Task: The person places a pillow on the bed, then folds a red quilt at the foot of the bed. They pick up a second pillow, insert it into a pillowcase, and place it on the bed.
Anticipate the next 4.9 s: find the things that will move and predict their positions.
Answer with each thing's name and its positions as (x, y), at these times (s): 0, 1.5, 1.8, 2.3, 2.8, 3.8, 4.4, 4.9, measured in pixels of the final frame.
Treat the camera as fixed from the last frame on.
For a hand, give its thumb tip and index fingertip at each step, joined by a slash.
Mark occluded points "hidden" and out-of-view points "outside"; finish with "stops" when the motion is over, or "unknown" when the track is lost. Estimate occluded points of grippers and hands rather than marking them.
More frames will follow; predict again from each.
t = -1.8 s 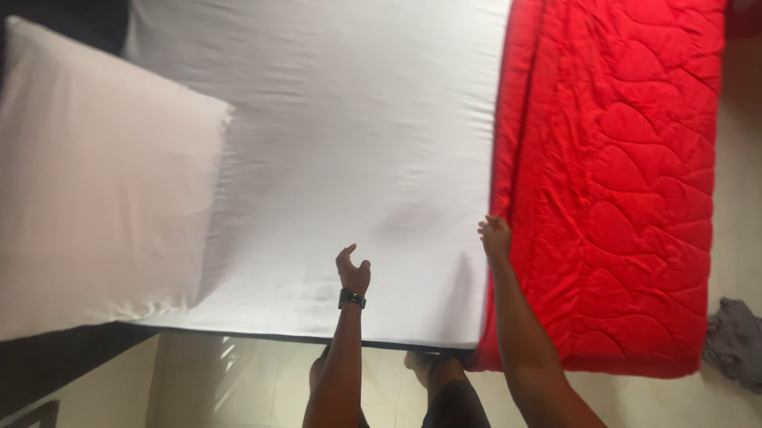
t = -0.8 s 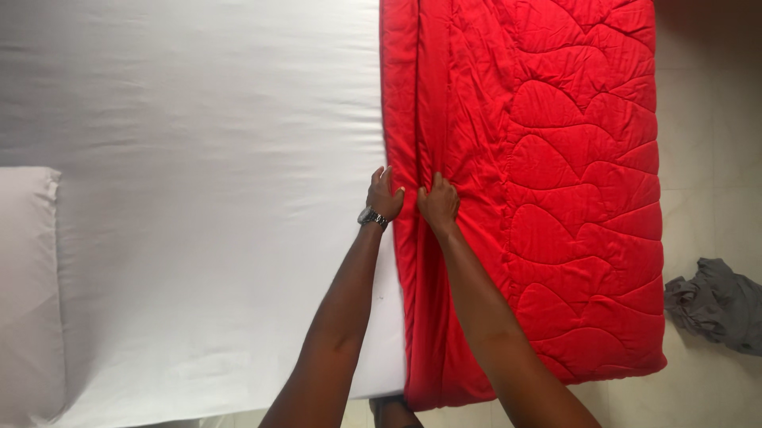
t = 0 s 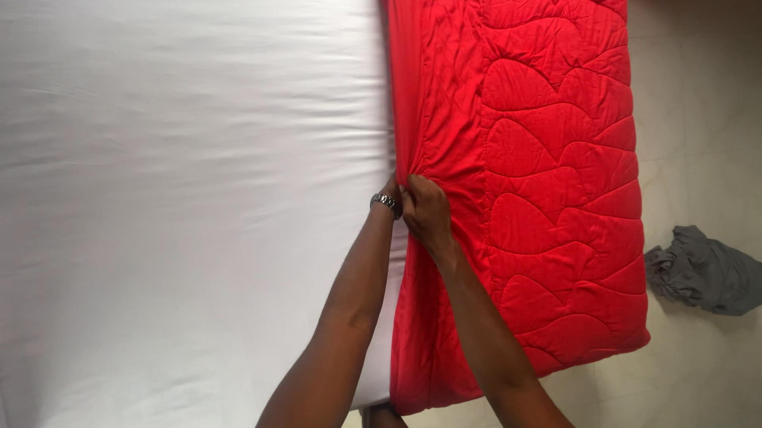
red quilt: (518, 166) (506, 164) (507, 166) (514, 170) (518, 163) (504, 141) (501, 116) (491, 111)
left hand: (410, 162)/(420, 161) (394, 181)/(372, 175) (424, 259)/(407, 255) (416, 293)/(422, 297) (405, 298)/(404, 292) (369, 213)/(352, 191) (394, 24)/outside outside
right hand: (405, 188)/(411, 191) (390, 272)/(413, 243) (403, 324)/(425, 300) (411, 344)/(419, 318) (422, 304)/(415, 301) (382, 160)/(400, 128) stops

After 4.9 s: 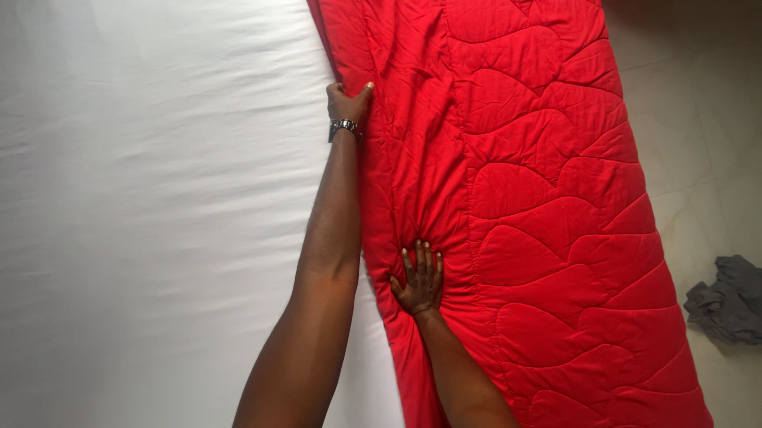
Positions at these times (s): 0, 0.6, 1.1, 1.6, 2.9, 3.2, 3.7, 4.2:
red quilt: (500, 208) (501, 206) (502, 212) (505, 218) (522, 273) (528, 265) (534, 284) (538, 305)
left hand: (371, 86)/(341, 86) (351, 93)/(335, 101) (354, 108)/(353, 121) (368, 148)/(348, 162) (422, 338)/(389, 321) (438, 409)/(426, 391) outside outside
right hand: (391, 275)/(405, 248) (393, 271)/(407, 247) (393, 274)/(406, 249) (395, 274)/(407, 248) (391, 275)/(404, 245) (389, 355)/(394, 323) outside outside

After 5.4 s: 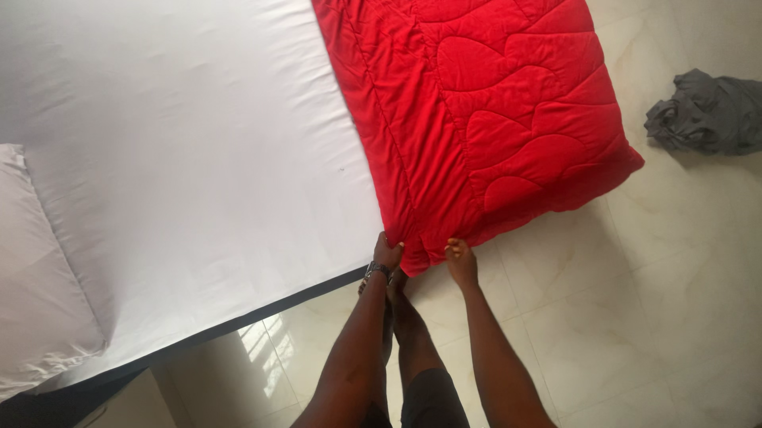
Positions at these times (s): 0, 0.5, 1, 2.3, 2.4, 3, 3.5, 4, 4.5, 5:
red quilt: (474, 95) (506, 114) (529, 113) (538, 101) stops
left hand: (403, 241)/(392, 230) (410, 244)/(392, 239) (406, 251)/(398, 248) (439, 216)/(408, 195) (439, 220)/(405, 197) (428, 256)/(398, 229) (409, 267)/(397, 233) (414, 283)/(400, 252) (429, 325)/(415, 311) (385, 328)/(374, 316)
right hand: (446, 246)/(449, 241) (482, 201)/(483, 218) (494, 212)/(495, 226) (463, 183)/(478, 154) (465, 186)/(485, 157) (535, 204)/(547, 216) (493, 237)/(508, 208) (485, 229)/(480, 202) (448, 232)/(445, 211) (418, 255)/(401, 230)

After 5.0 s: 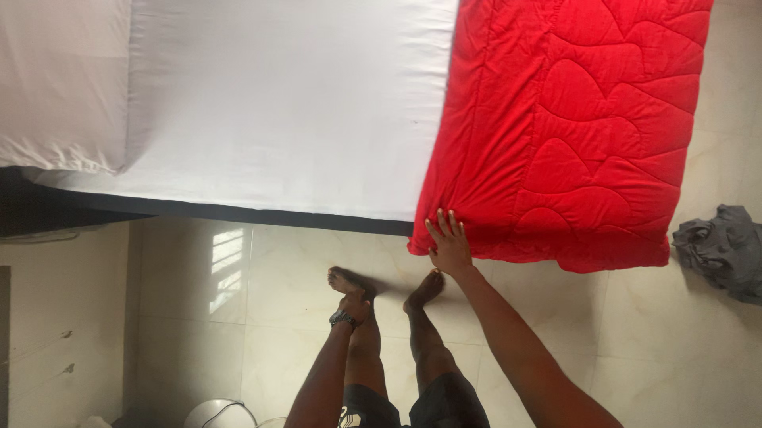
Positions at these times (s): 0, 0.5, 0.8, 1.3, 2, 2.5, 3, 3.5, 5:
red quilt: (569, 101) (568, 62) outside stops
white pillow: (57, 81) (57, 81) (57, 81) (57, 81) (57, 81) (57, 81) (60, 15) (82, 15) (254, 100)
left hand: (371, 300)/(364, 286) (325, 275)/(321, 264) (296, 262)/(291, 253) (275, 227)/(273, 221) (218, 181)/(216, 175) (13, 115)/outside outside (21, 86)/outside (104, 60)/(108, 49)
right hand: (432, 249)/(427, 220) (402, 241)/(399, 235) (375, 219)/(373, 213) (322, 185)/(335, 197) (292, 147)/(275, 133) (250, 133)/(243, 126) (240, 133)/(238, 123) (242, 139)/(241, 130) (267, 154)/(301, 87)

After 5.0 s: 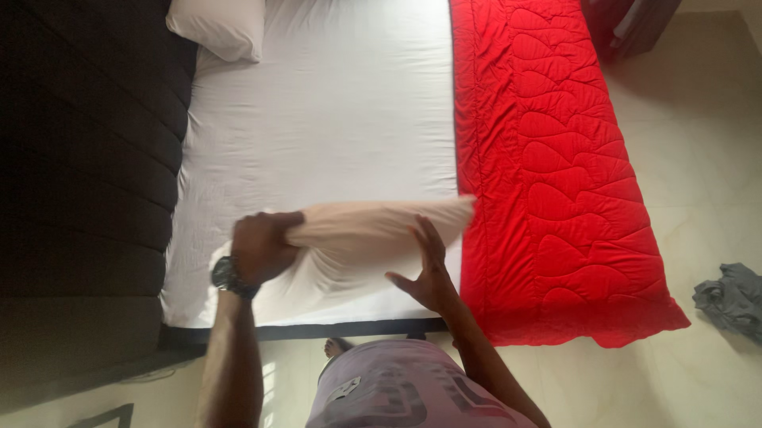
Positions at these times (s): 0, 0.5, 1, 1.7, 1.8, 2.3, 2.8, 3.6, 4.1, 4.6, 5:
white pillow: (345, 247) (392, 267) (399, 222) (455, 229) (456, 231) (440, 228) (394, 209) (386, 233) (388, 245) (386, 254) (384, 254)
left hand: (304, 235)/(305, 229) (397, 259)/(418, 247) (372, 239)/(355, 182) (405, 218)/(398, 186) (406, 221)/(398, 192) (391, 207)/(388, 190) (350, 184)/(343, 172) (351, 229)/(341, 202) (367, 232)/(356, 224) (366, 240)/(360, 231) (359, 238)/(358, 225)
right hand: (387, 276)/(412, 228) (401, 269)/(403, 241) (458, 226)/(463, 217) (515, 245)/(545, 217) (517, 236)/(551, 217) (517, 228)/(525, 218) (460, 206)/(487, 180) (391, 223)/(401, 217) (407, 229)/(411, 230) (391, 237)/(394, 234) (397, 236)/(405, 219)

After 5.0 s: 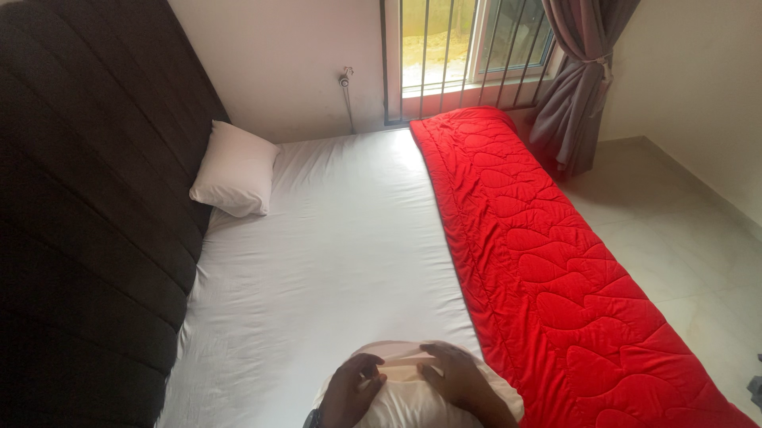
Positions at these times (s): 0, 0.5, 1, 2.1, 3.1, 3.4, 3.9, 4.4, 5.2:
white pillow: (411, 390) (404, 395) (428, 394) (430, 393) (427, 404) (416, 402) (412, 406) (419, 404) (412, 411)
left hand: (383, 379)/(379, 364) (340, 378)/(343, 367) (356, 347)/(358, 334) (370, 353)/(375, 343) (435, 391)/(438, 377) (474, 384)/(479, 382) (478, 415)/(462, 407) (408, 420)/(392, 402) (327, 408)/(324, 407)
right hand: (421, 367)/(423, 346) (452, 372)/(452, 349) (375, 381)/(362, 372) (353, 391)/(347, 381) (478, 384)/(488, 387) (478, 366)/(482, 369) (465, 352)/(468, 352) (473, 363)/(475, 360) (461, 377)/(466, 369)

